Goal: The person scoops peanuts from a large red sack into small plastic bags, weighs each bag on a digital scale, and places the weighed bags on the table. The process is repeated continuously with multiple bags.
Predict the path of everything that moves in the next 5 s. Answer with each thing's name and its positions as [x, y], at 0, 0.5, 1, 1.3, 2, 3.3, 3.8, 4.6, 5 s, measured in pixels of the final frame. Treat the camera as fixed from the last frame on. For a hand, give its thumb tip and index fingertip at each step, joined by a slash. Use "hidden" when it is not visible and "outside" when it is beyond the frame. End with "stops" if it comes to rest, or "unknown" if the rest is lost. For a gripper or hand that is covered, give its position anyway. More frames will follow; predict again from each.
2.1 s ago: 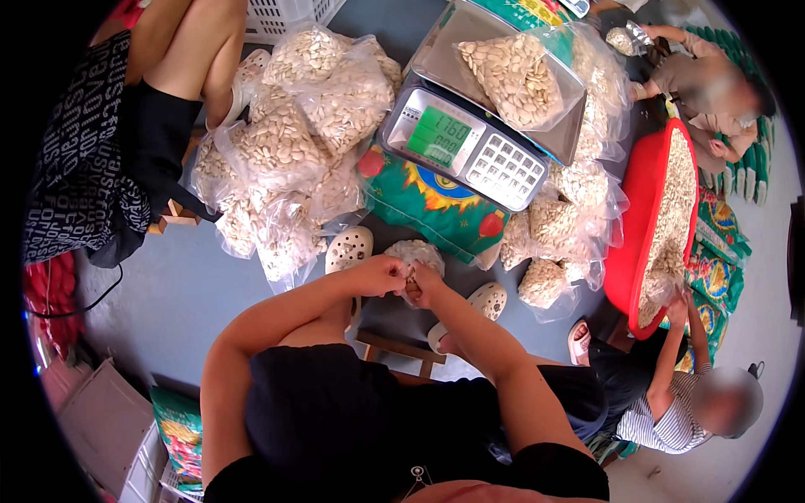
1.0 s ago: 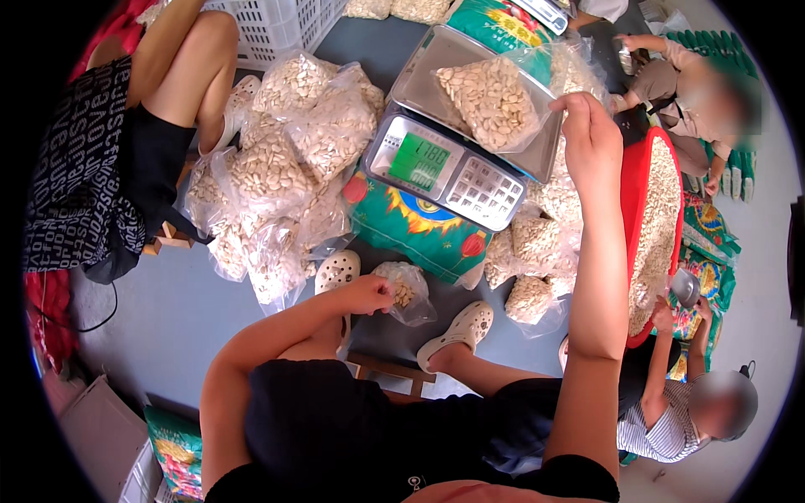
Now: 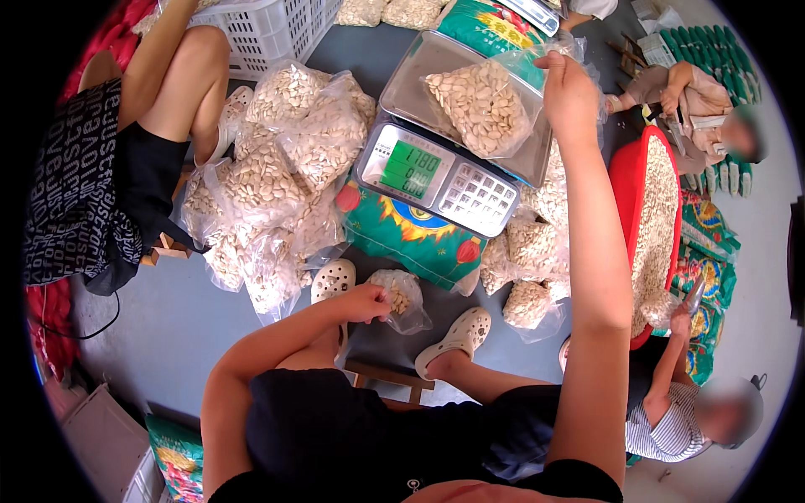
clear bag filled with seeds: [481, 108] [481, 108] [481, 108] [481, 108] [481, 108] [483, 106] [478, 106] [289, 109] [291, 107]
right hand: [551, 55]/[542, 67] [476, 193]/[463, 200] [545, 92]/[530, 75] [523, 147]/[503, 143] [392, 301]/[393, 304] [507, 70]/[532, 87] [496, 71]/[511, 77] [301, 133]/[305, 131] [408, 201]/[412, 198]

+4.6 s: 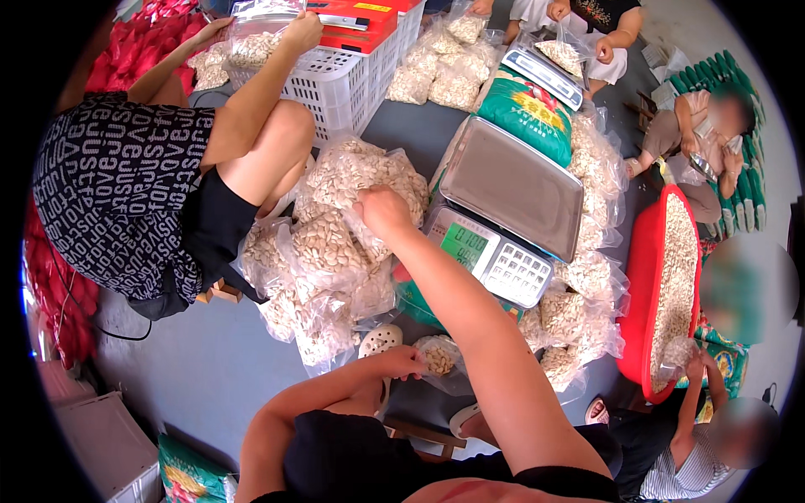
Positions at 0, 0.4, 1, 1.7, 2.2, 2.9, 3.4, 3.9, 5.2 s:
clear bag filled with seeds: [562, 317] [562, 317] [562, 317] [561, 316] [604, 289] [522, 193] [517, 191] [507, 187] [516, 194]
right hand: [364, 206]/[368, 204] [466, 276]/[469, 274] [575, 317]/[578, 331] [580, 315]/[576, 324] [658, 258]/[652, 281] [570, 188]/[572, 195] [556, 203]/[543, 192] [509, 181]/[527, 164] [465, 330]/[463, 334]

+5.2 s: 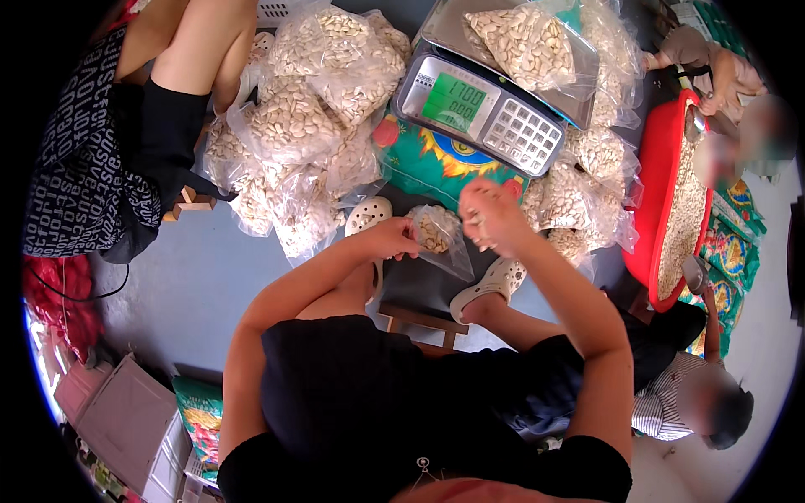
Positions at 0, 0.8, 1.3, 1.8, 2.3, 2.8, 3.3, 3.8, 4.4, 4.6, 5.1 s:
small clear bag with a few seeds: [436, 235] [444, 239] [442, 238] [442, 238] [436, 241] [438, 263] [439, 238] stops
clear bag filled with seeds: [528, 47] [528, 47] [528, 47] [532, 47] [501, 23] [303, 113] stops
clear bag filled with seeds: [566, 199] [566, 199] [566, 199] [566, 199] [566, 199] [566, 199] [570, 201] [598, 214] [532, 48] [518, 40] [518, 40]
right hand: [468, 199]/[466, 204] [558, 105]/[555, 99] [632, 76]/[639, 65] [568, 33]/[590, 64] outside [299, 144]/[307, 133] [589, 214]/[602, 201] [625, 207]/[623, 203] [597, 51]/[585, 60] [595, 61]/[600, 61] [616, 38]/[612, 25]

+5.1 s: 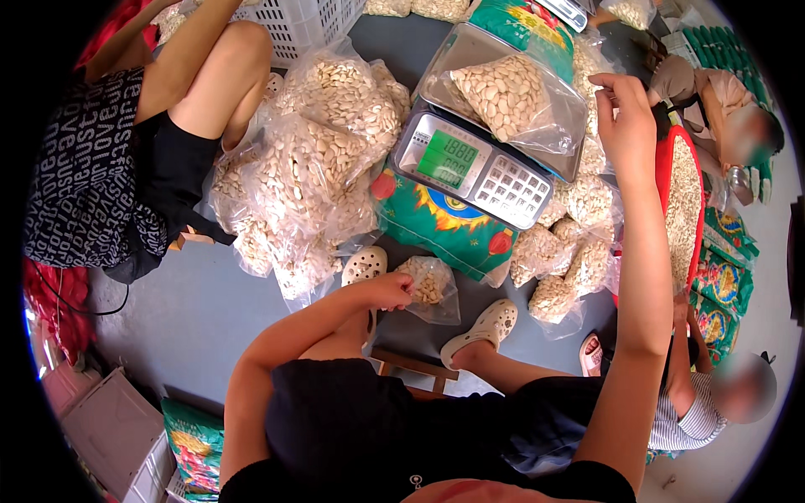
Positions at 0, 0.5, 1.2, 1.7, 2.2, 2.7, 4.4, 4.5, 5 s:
right hand: [601, 93]/[598, 79] [576, 84]/[570, 69] [529, 80]/[519, 83] [504, 76]/[517, 74] [530, 92]/[532, 92] [548, 77]/[550, 87] [438, 282]/[437, 274] [510, 208]/[505, 202] [546, 104]/[553, 97]

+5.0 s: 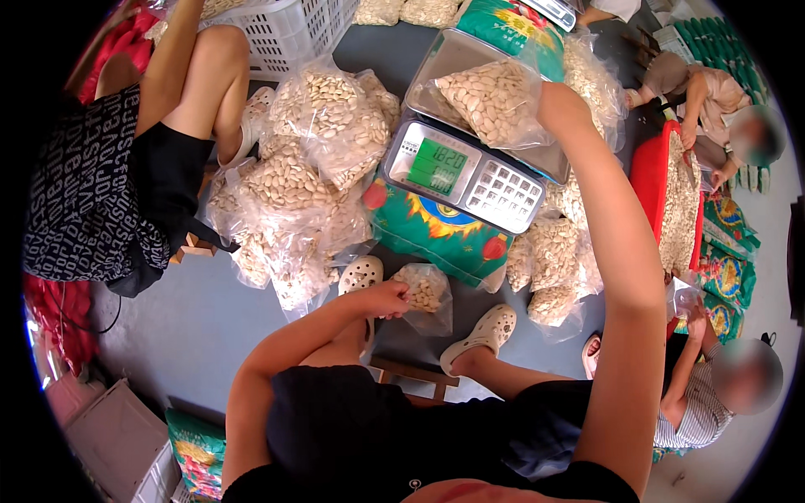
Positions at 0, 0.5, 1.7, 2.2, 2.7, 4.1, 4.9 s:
clear bag filled with seeds: [493, 102] [492, 102] [301, 180] stops
right hand: [533, 105]/[540, 98] [530, 94]/[533, 95] [591, 137]/[577, 143] [422, 302]/[429, 283] [583, 78]/[572, 91] [503, 283]/[514, 276] [588, 207]/[596, 200]

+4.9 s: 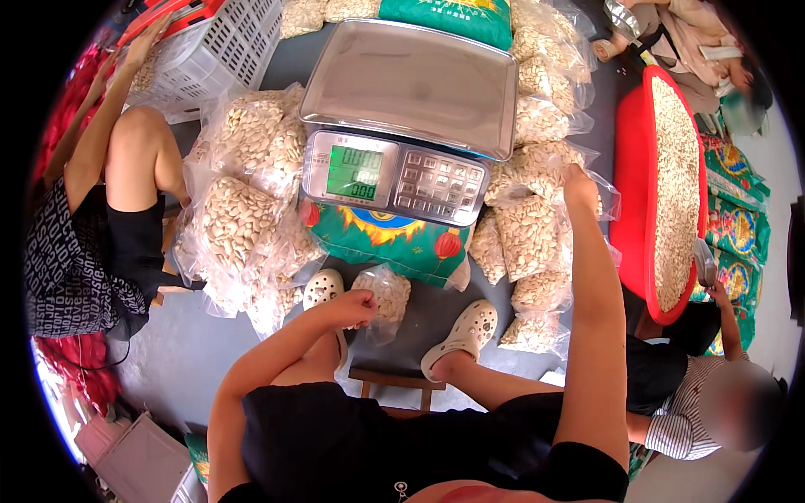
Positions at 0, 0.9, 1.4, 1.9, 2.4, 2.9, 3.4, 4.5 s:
clear bag filled with seeds: [546, 170] [407, 61] [369, 79] [388, 80] [382, 79] [396, 76] [406, 79] [417, 74]
right hand: [563, 176]/[571, 166] [511, 37]/[503, 48] [471, 42]/[471, 26] [463, 63]/[461, 52] [417, 119]/[434, 80] [384, 68]/[410, 37] [409, 48]/[408, 29] [370, 324]/[377, 331]

